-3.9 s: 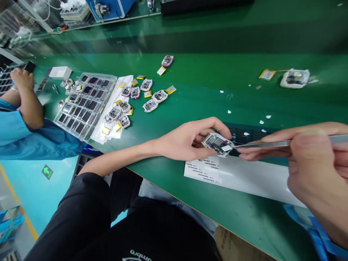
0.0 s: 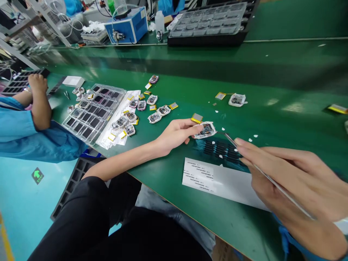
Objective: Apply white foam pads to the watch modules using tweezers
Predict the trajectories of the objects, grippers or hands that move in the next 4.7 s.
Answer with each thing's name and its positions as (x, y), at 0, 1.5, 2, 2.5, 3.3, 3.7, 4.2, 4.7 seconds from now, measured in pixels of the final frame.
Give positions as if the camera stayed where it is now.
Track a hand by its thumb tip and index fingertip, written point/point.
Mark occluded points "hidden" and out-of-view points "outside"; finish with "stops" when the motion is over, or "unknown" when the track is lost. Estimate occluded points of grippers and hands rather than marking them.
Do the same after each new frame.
metal tweezers: (269, 178) (238, 183) (242, 180) (249, 173) (246, 176) (282, 169) (254, 181) (252, 185)
white watch module with battery: (204, 130) (200, 133) (203, 131) (197, 123) (171, 88) stops
white watch module with battery: (237, 100) (237, 100) (237, 100) (237, 100) (223, 117) (218, 124) (221, 152) (216, 153)
left hand: (206, 128)/(202, 131) (212, 136)/(196, 135) (220, 136)/(204, 125) (209, 131)/(194, 122) unknown
right hand: (249, 159)/(246, 145) (228, 167)/(218, 154) (226, 164)/(222, 151) (231, 160)/(229, 146) (231, 160)/(234, 152) (260, 157)/(260, 138) (237, 154)/(235, 149) (231, 158)/(227, 154)

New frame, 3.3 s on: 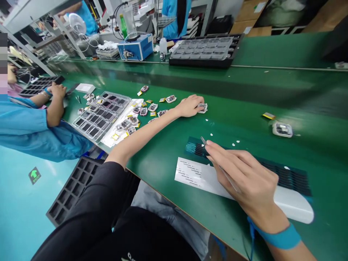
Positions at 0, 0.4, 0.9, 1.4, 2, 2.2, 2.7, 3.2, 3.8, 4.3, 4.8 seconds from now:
metal tweezers: (220, 165) (244, 159) (229, 173) (228, 176) (231, 170) (231, 170) (237, 169) (231, 170) (223, 167) (210, 169) (231, 159)
white watch module with battery: (203, 121) (205, 128) (199, 143) (194, 142) (196, 146) (196, 145) (196, 145) (196, 149) (195, 145) (194, 144) (198, 148)
right hand: (213, 156)/(209, 144) (233, 153)/(227, 135) (219, 153)/(216, 147) (215, 156)/(211, 152) (214, 153)/(208, 148) (214, 156)/(206, 145) (221, 152)/(213, 139) (222, 151)/(216, 136) (227, 158)/(214, 142) (223, 164)/(205, 139) (213, 152)/(206, 158)

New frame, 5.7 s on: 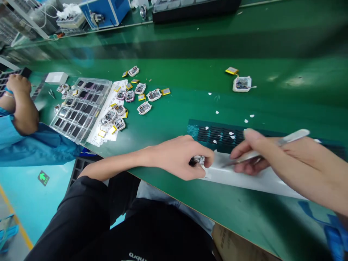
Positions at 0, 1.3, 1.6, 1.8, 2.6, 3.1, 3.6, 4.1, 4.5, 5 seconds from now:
metal tweezers: (266, 149) (277, 132) (270, 138) (270, 137) (269, 136) (268, 136) (274, 135) (253, 128) (250, 129) (257, 130)
white watch module with battery: (198, 160) (206, 153) (219, 154) (220, 154) (220, 156) (218, 156) (207, 123) (201, 143) stops
small white foam pad: hidden (228, 151) (215, 154) (216, 154) (218, 153) (214, 151) hidden hidden hidden hidden
left hand: (197, 169)/(201, 172) (204, 152)/(221, 154) (209, 162)/(233, 146) (213, 163)/(232, 143) (211, 165)/(232, 143) (214, 160)/(233, 146) (203, 122)/(211, 121) (199, 138)/(201, 142) (196, 136)/(202, 138) (194, 137)/(198, 138)
right hand: (242, 134)/(234, 161) (254, 128)/(244, 145) (243, 132)/(234, 151) unknown

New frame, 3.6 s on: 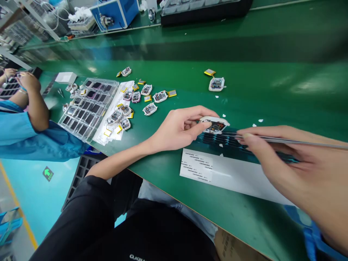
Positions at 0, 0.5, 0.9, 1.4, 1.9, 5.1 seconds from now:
metal tweezers: (285, 141) (262, 132) (259, 134) (267, 134) (288, 146) (273, 166)
white watch module with battery: (214, 125) (208, 146) (207, 143) (207, 144) (199, 110) (207, 117)
left hand: (210, 124)/(219, 123) (205, 141)/(207, 145) (202, 139)/(208, 141) (199, 139)/(204, 140) (198, 108)/(201, 113) (231, 126)/(205, 121)
right hand: (244, 137)/(237, 139) (238, 133)/(231, 140) (237, 132)/(228, 137) (243, 129)/(234, 124) (260, 133)/(266, 115) (236, 149)/(233, 134)

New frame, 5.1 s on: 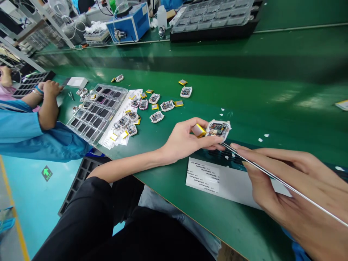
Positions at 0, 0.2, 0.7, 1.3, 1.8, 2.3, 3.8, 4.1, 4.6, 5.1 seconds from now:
metal tweezers: (283, 183) (288, 182) (286, 190) (279, 188) (284, 194) (325, 175) (270, 188) (249, 195) (249, 184) (237, 189)
white watch module with battery: (218, 130) (211, 127) (209, 118) (188, 87) stops
white watch module with battery: (186, 92) (186, 92) (186, 92) (182, 90) (203, 98) (239, 131) (229, 163) (230, 164) (227, 159) (226, 160)
left hand: (240, 141)/(213, 132) (225, 134)/(205, 127) (201, 124)/(198, 127) (181, 96)/(176, 95) (199, 92)/(194, 94) (238, 124)/(231, 123) (231, 156)/(234, 161) (234, 157)/(232, 163) (228, 152)/(228, 152) (233, 159)/(224, 154)
right hand: (244, 163)/(243, 148) (251, 160)/(249, 139) (249, 162)/(262, 154) (248, 161)/(256, 151) (253, 162)/(267, 155) (297, 162)/(276, 142) (242, 158)/(235, 147) (250, 166)/(245, 150) (260, 163)/(241, 144) (246, 168)/(225, 153)

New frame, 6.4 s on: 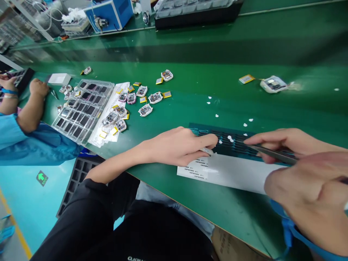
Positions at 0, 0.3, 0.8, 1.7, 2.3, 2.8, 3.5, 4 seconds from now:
metal tweezers: (275, 154) (281, 133) (249, 140) (243, 139) (285, 125) (277, 135) (274, 133) (273, 133)
white watch module with battery: (206, 152) (207, 153) (199, 163) (198, 156) (210, 153) (221, 149) (224, 152) (222, 152)
small white foam pad: hidden hidden hidden hidden (225, 139) (219, 149) stops
left hand: (212, 156)/(206, 155) (213, 157)/(207, 157) (201, 164)/(198, 163) (198, 159)/(199, 160) (214, 158)/(208, 157) (221, 160)/(239, 142) (222, 164)/(237, 140) (219, 165)/(236, 141)
right hand: (278, 140)/(239, 142) (243, 126)/(236, 144) (219, 139)/(214, 156) (219, 138)/(211, 152) (260, 117)/(248, 141) (254, 126)/(242, 147) (252, 127)/(240, 150) (249, 127)/(239, 146)

